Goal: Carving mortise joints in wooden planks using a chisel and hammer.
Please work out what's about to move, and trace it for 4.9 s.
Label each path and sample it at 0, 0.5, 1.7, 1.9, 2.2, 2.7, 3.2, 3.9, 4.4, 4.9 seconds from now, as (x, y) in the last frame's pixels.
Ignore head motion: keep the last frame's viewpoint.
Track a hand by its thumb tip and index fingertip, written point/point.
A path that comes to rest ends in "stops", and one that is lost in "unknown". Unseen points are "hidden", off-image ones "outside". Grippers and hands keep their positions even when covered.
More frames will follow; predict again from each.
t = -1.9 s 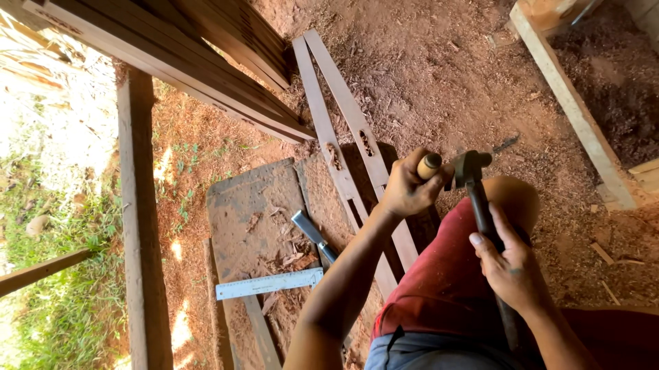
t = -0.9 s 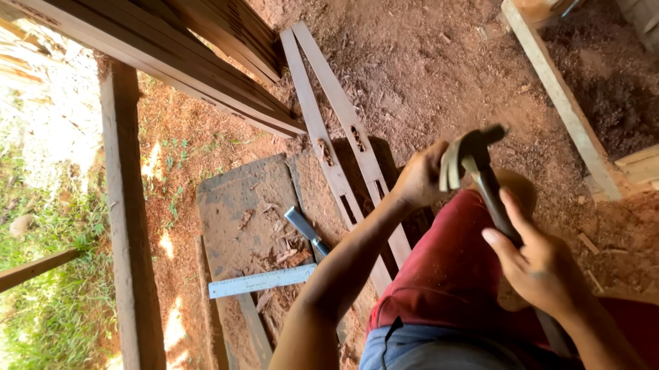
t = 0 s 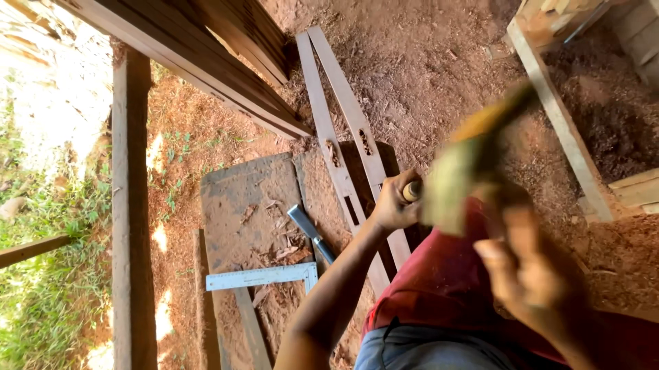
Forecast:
claw hammer: (489, 185) (491, 213) (482, 210) (480, 211) (471, 212) (382, 219) (412, 218) (470, 216) (488, 217) (481, 215)
narrow chisel with wooden handle: (410, 193) (398, 214) (341, 211) (336, 210) (332, 213) (363, 208) (368, 191) (376, 166) (394, 259) (363, 181)
left hand: (432, 189)/(420, 190) (413, 216)/(407, 221) (345, 204)/(345, 214) (341, 207)/(337, 215) (334, 207)/(330, 213) (356, 207)/(354, 195) (386, 200)/(381, 194) (387, 155)/(379, 171) (424, 282)/(415, 280) (382, 172)/(369, 172)
right hand: (490, 244)/(494, 220) (485, 242)/(496, 205) (472, 229)/(481, 191) (471, 229)/(481, 190) (467, 232)/(473, 191) (408, 231)/(384, 203) (445, 239)/(419, 209) (475, 244)/(475, 204) (480, 234)/(482, 205) (478, 236)/(482, 205)

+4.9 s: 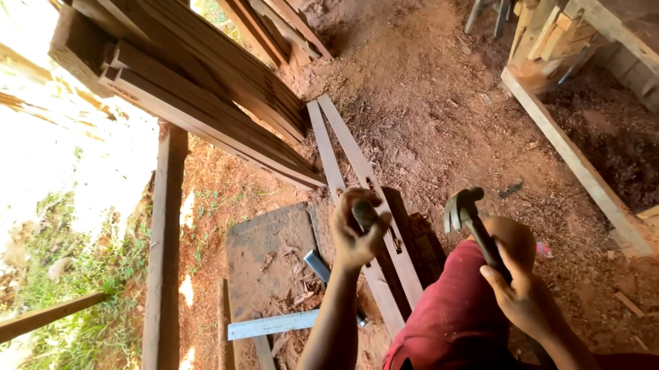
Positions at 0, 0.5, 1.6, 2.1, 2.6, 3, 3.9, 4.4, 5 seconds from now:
claw hammer: (488, 252) (492, 249) (512, 238) (452, 237) (429, 258) (496, 246) (500, 250) (495, 250) (485, 244)
narrow chisel with wooden handle: (369, 219) (374, 211) (404, 206) (387, 205) (394, 231) (399, 251) (340, 225) (349, 216) (359, 226)
left hand: (385, 211)/(374, 211) (394, 210)/(383, 216) (417, 210)/(405, 210) (389, 204)/(382, 210) (395, 220)/(395, 232) (407, 239)/(394, 258) (346, 216)/(341, 200) (350, 209)/(351, 206) (371, 213)/(370, 223)
right hand: (487, 273)/(488, 242) (491, 271)/(495, 237) (515, 274)/(529, 241) (471, 281)/(471, 247) (448, 278)/(447, 247) (489, 277)/(502, 243) (491, 275)/(506, 240) (488, 274)/(501, 239) (481, 272)/(490, 238)

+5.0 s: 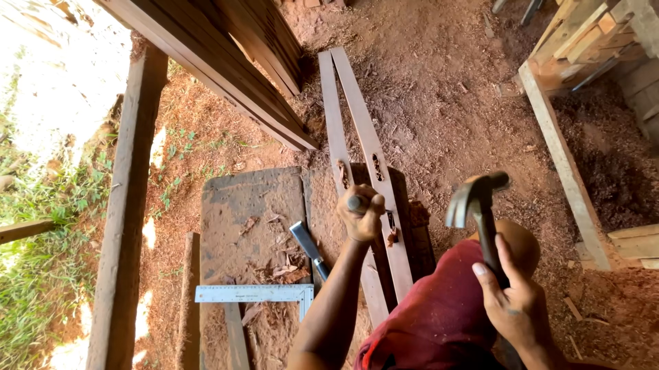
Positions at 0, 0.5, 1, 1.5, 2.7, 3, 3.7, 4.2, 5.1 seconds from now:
claw hammer: (490, 245) (415, 241) (403, 246) (451, 209) (477, 239) (476, 243) (473, 246) (470, 253) (473, 247)
narrow chisel with wooden handle: (362, 206) hidden hidden hidden (350, 202) (361, 203) (356, 216) (364, 175) (370, 175)
left hand: (379, 194)/(374, 204) (388, 203)/(382, 204) (410, 192)/(400, 190) (388, 209)/(383, 211) (354, 191)/(367, 200) (369, 179)/(367, 189) (358, 198)/(361, 212) (371, 137)/(369, 142) (382, 139)/(379, 149)
right hand: (480, 271)/(497, 239) (438, 272)/(423, 233) (421, 274)/(415, 243) (455, 222)/(464, 216) (463, 258)/(482, 227) (464, 261)/(481, 230) (460, 266)/(478, 236) (464, 275)/(481, 242) (467, 268)/(483, 236)

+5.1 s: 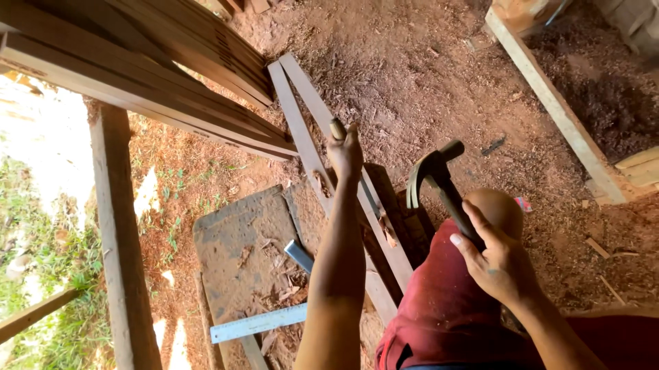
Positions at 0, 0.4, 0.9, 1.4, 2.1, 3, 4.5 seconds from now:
claw hammer: (460, 216) (466, 215) (461, 215) (419, 147) (348, 111) (487, 217) (493, 223)
narrow chisel with wooden handle: (352, 164) (353, 167) (355, 169) (360, 177) (358, 187) (352, 173) (326, 233)
left hand: (355, 126)/(354, 137) (357, 127)/(353, 140) (358, 132)/(355, 143) (360, 146)/(360, 151) (356, 156)/(352, 160) (345, 140)/(350, 147) (342, 213)/(339, 224)
right hand: (459, 238)/(468, 201) (461, 238)/(472, 201) (455, 233)/(466, 195) (407, 168)/(412, 142) (375, 140)/(358, 102) (470, 228)/(470, 221) (477, 235)/(480, 222)

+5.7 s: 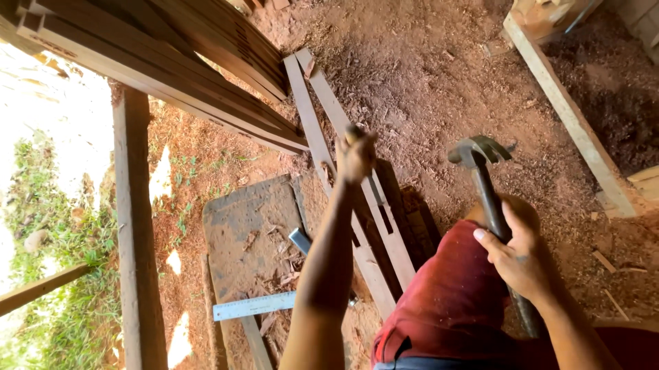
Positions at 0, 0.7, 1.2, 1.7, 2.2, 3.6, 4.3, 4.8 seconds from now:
claw hammer: (494, 218) (487, 211) (480, 214) (490, 213) (478, 211) (479, 229) (500, 228) (487, 217)
narrow chisel with wooden handle: (367, 164) (384, 178) (368, 155) (360, 162) (345, 172) (323, 253) stops
wide chisel with dark handle: (302, 243) (302, 243) (302, 243) (302, 243) (302, 243) (262, 255) (377, 199) (379, 208)
left hand: (376, 138)/(367, 154) (402, 174)/(387, 177) (379, 122)/(373, 126) (359, 134)/(358, 123) (360, 180)/(356, 160) (306, 233)/(275, 220) (399, 202)/(391, 202) (399, 210)/(392, 209)
right hand: (481, 235)/(480, 207) (473, 229)/(469, 200) (470, 231)/(473, 202) (478, 233)/(480, 202) (468, 233)/(469, 201) (462, 240)/(463, 226) (482, 244)/(486, 203) (482, 249)/(494, 218)

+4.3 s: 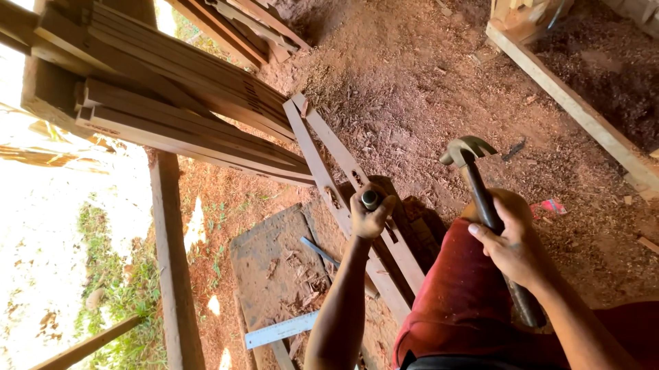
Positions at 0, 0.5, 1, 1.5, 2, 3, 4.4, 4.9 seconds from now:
claw hammer: (487, 211) (460, 199) (455, 235) (503, 197) (417, 238) (406, 237) hidden hidden
wide chisel with dark handle: (372, 202) (375, 210) (382, 217) (372, 212) hidden hidden hidden hidden
left hand: (393, 203)/(387, 203) (394, 210)/(389, 210) (395, 215)/(392, 216) (394, 207)/(384, 214) (406, 232)/(392, 208) (397, 215)/(398, 215) unknown
right hand: (475, 229)/(469, 188) (462, 230)/(465, 198) (458, 262)/(459, 236) (486, 241)/(510, 187) (430, 263)/(423, 220) (433, 252)/(415, 218) unknown

